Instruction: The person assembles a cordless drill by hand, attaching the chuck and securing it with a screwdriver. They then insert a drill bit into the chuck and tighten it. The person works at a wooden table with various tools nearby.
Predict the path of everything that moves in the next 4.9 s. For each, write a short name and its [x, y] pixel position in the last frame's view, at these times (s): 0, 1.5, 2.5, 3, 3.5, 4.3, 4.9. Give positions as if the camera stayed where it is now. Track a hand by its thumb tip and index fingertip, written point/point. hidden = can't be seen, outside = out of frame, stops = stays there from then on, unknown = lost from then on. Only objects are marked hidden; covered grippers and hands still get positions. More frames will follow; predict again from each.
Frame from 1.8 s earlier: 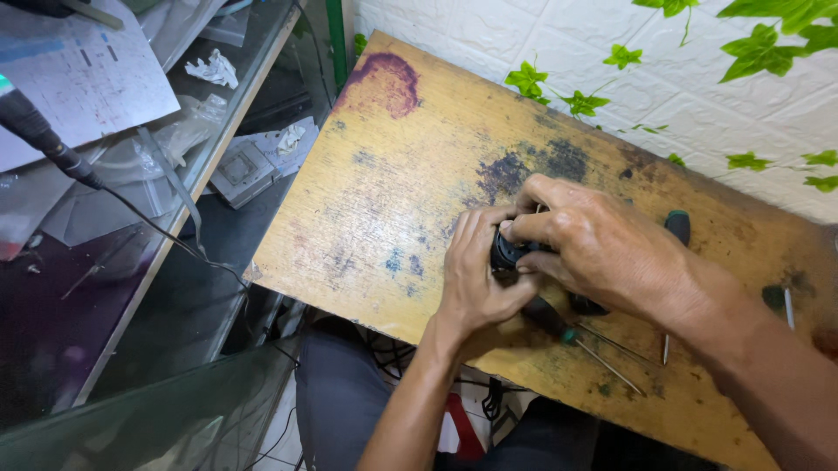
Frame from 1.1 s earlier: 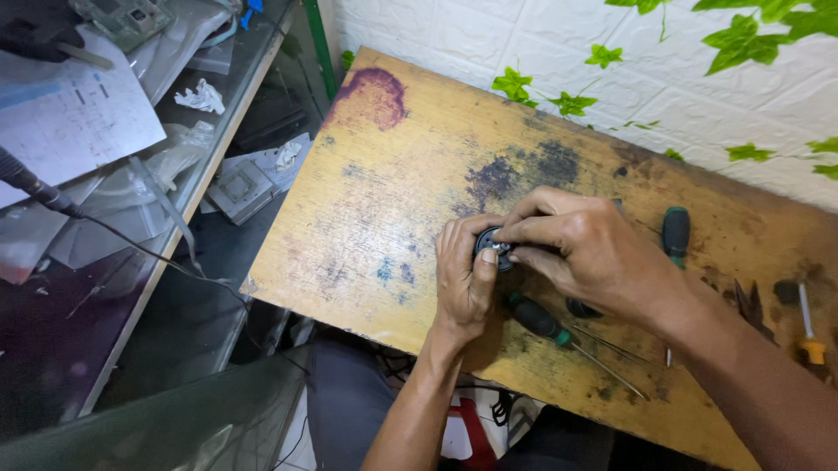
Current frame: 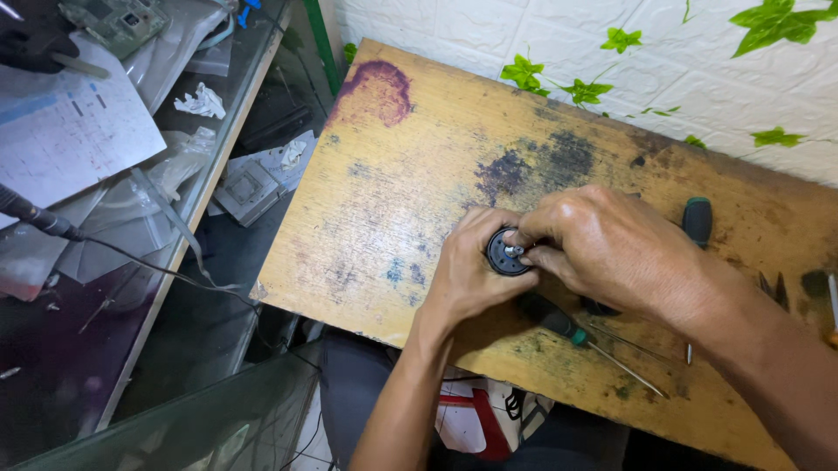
grey cordless drill: [504, 258] [485, 259] [505, 250] [501, 249] [499, 249] [501, 249] [502, 241]
black round clutch cap: [511, 250] [511, 244] [511, 241] [506, 240] [505, 238] [508, 239] [501, 234]
left hand: [534, 274]/[527, 234] [524, 274]/[496, 222] [538, 247]/[526, 227] [530, 251]/[519, 223] [521, 249]/[519, 222] [534, 245]/[518, 221] [532, 241]/[516, 212]
right hand: [537, 257]/[531, 252] [531, 261]/[537, 243] [521, 256]/[508, 229] [511, 254]/[514, 246] [513, 260]/[512, 241] [528, 251]/[533, 231] [509, 241]/[515, 227]

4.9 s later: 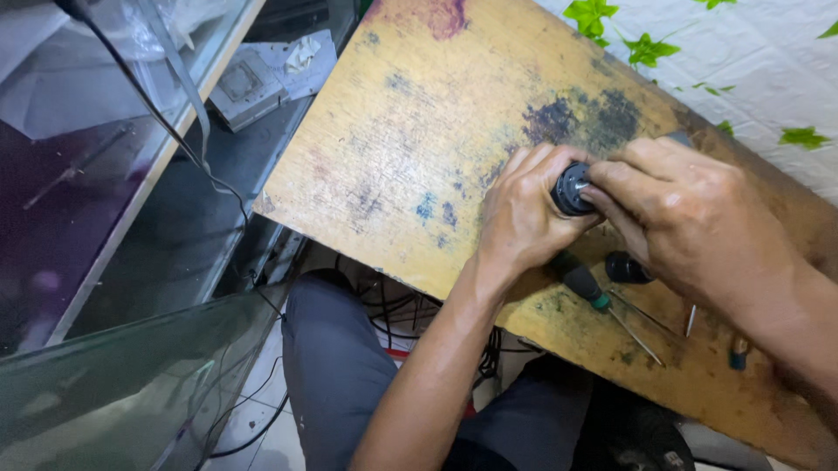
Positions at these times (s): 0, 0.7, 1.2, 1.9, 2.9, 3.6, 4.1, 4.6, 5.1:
left hand: [604, 200]/[589, 167] [585, 208]/[593, 169] [596, 210]/[589, 173] [610, 214]/[590, 173] [608, 210]/[587, 170] [606, 209]/[589, 169] [592, 212]/[583, 149] [602, 207]/[583, 163] [602, 206]/[587, 166]
right hand: [588, 195]/[596, 181] [586, 226]/[594, 171] [593, 211]/[588, 172] [595, 196]/[590, 166] [591, 184]/[605, 175] [590, 194]/[600, 176] [594, 214]/[558, 153] [593, 204]/[567, 156] [589, 183]/[605, 157]

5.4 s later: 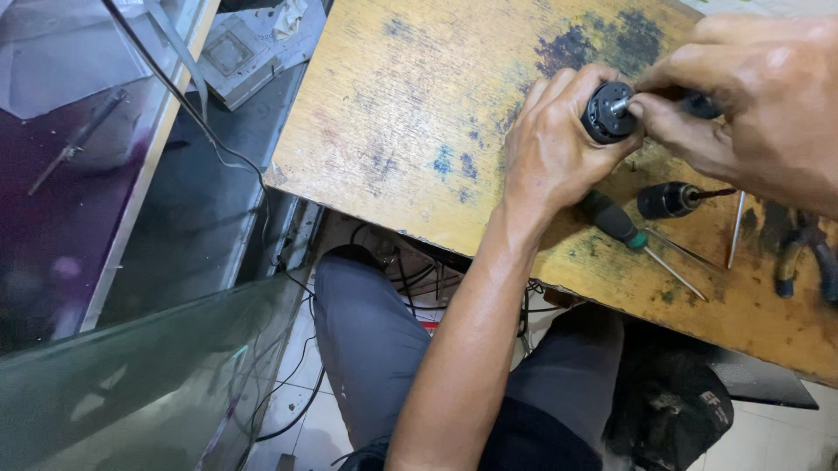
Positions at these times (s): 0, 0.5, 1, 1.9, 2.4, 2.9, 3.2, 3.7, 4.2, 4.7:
black round clutch cap: [614, 107] [617, 106] [617, 107] [613, 108] [614, 108] [621, 111] [634, 100] [611, 106] stops
left hand: [642, 126]/[619, 86] [641, 138]/[619, 89] [636, 139]/[610, 85] [640, 132]/[619, 87] [642, 133]/[619, 88] [624, 141]/[608, 89] [643, 135]/[614, 80] [644, 134]/[619, 88] [634, 128]/[616, 92] [631, 127]/[617, 88]
right hand: [635, 106]/[642, 71] [630, 123]/[603, 77] [625, 132]/[605, 71] [621, 102]/[646, 94] [621, 99]/[654, 97] [610, 138]/[602, 95] [626, 125]/[623, 66] [629, 118]/[618, 91] [611, 104]/[658, 97] [610, 109]/[620, 91]

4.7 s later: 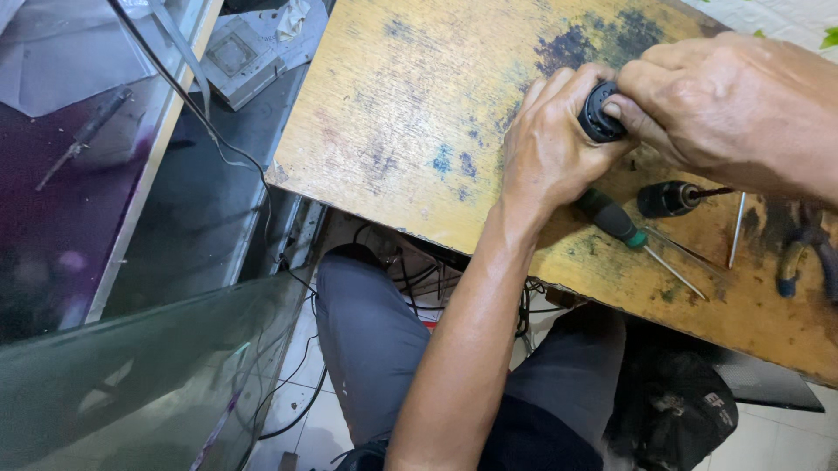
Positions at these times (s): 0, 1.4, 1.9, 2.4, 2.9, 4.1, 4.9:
grey cordless drill: [594, 122] [611, 118] [646, 109] [652, 110] [599, 124] stops
black round clutch cap: [606, 107] [644, 107] [674, 169] [637, 179] stops
left hand: [634, 127]/[619, 89] [650, 132]/[616, 96] [644, 126]/[622, 98] [646, 124]/[621, 105] [621, 134]/[614, 105] [644, 134]/[605, 110] [642, 130]/[612, 105]
right hand: [612, 109]/[622, 91] [640, 140]/[615, 78] [657, 200]/[674, 151] [633, 196]/[653, 165] [618, 136]/[604, 89] [652, 121]/[603, 114] [610, 127]/[624, 117]

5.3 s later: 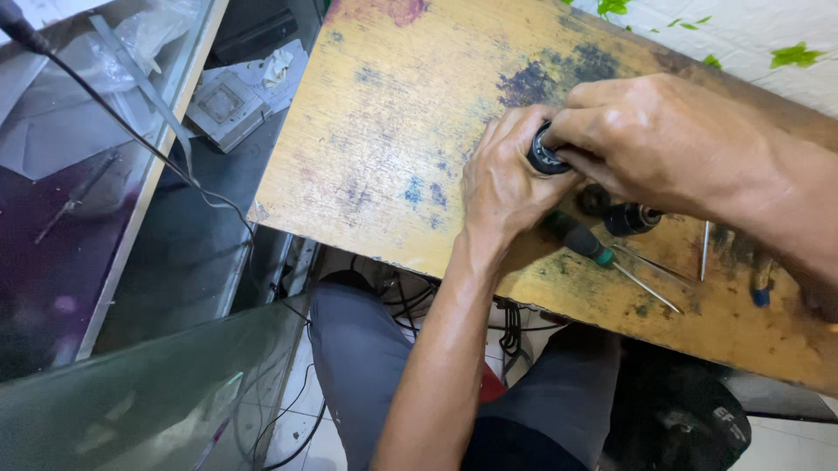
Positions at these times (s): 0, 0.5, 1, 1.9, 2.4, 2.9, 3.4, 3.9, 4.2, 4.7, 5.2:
grey cordless drill: [543, 154] [543, 155] [589, 138] [597, 135] [596, 136] [595, 134] [596, 137] [582, 137] [553, 148] [542, 156] [542, 157]
black round clutch cap: [593, 200] [593, 200] [593, 200] [594, 201] [591, 203] [583, 208] [583, 195] [636, 146] [583, 134] [554, 143] [553, 146]
left hand: [590, 157]/[561, 135] [589, 163]/[562, 128] [589, 154]/[565, 131] [588, 151]/[568, 131] [587, 151]/[567, 134] [588, 153]/[568, 133] [587, 157]/[565, 128] [586, 153]/[562, 132] [589, 159]/[560, 123] [571, 163]/[553, 129] [562, 165]/[551, 136]
right hand: [563, 153]/[574, 146] [591, 157]/[574, 145] [641, 156]/[647, 140] [599, 225]/[602, 202] [613, 206]/[609, 203] [600, 213]/[592, 215] [593, 220]/[592, 198] [643, 170]/[642, 119] [590, 166]/[563, 103] [564, 165]/[540, 114] [566, 168]/[537, 114]

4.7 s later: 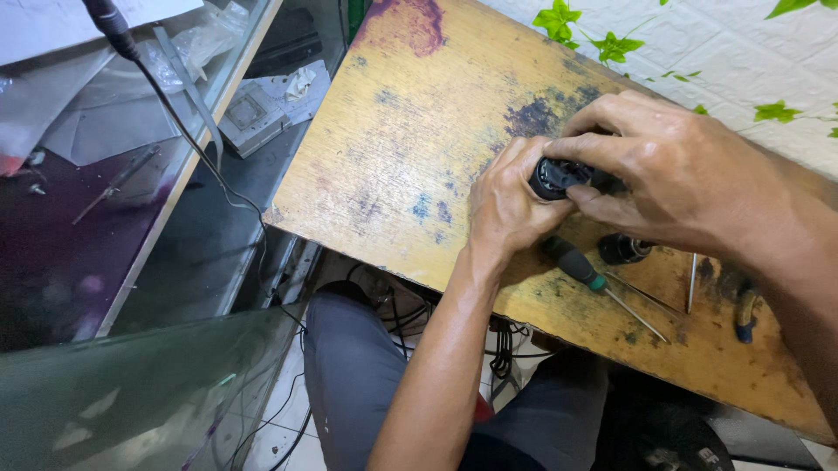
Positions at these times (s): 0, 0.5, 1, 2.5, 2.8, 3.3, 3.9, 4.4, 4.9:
black round clutch cap: [560, 173] [559, 175] [557, 178] [552, 177] [551, 177] [554, 182] [555, 181] [559, 183] [553, 189]
right hand: [568, 193]/[549, 145] [569, 196]/[546, 145] [566, 203]/[548, 156] [556, 194]/[560, 181] [556, 184]/[565, 185] [561, 195]/[555, 166] [560, 205]/[549, 171] [559, 206]/[547, 158] [555, 211]/[554, 179]

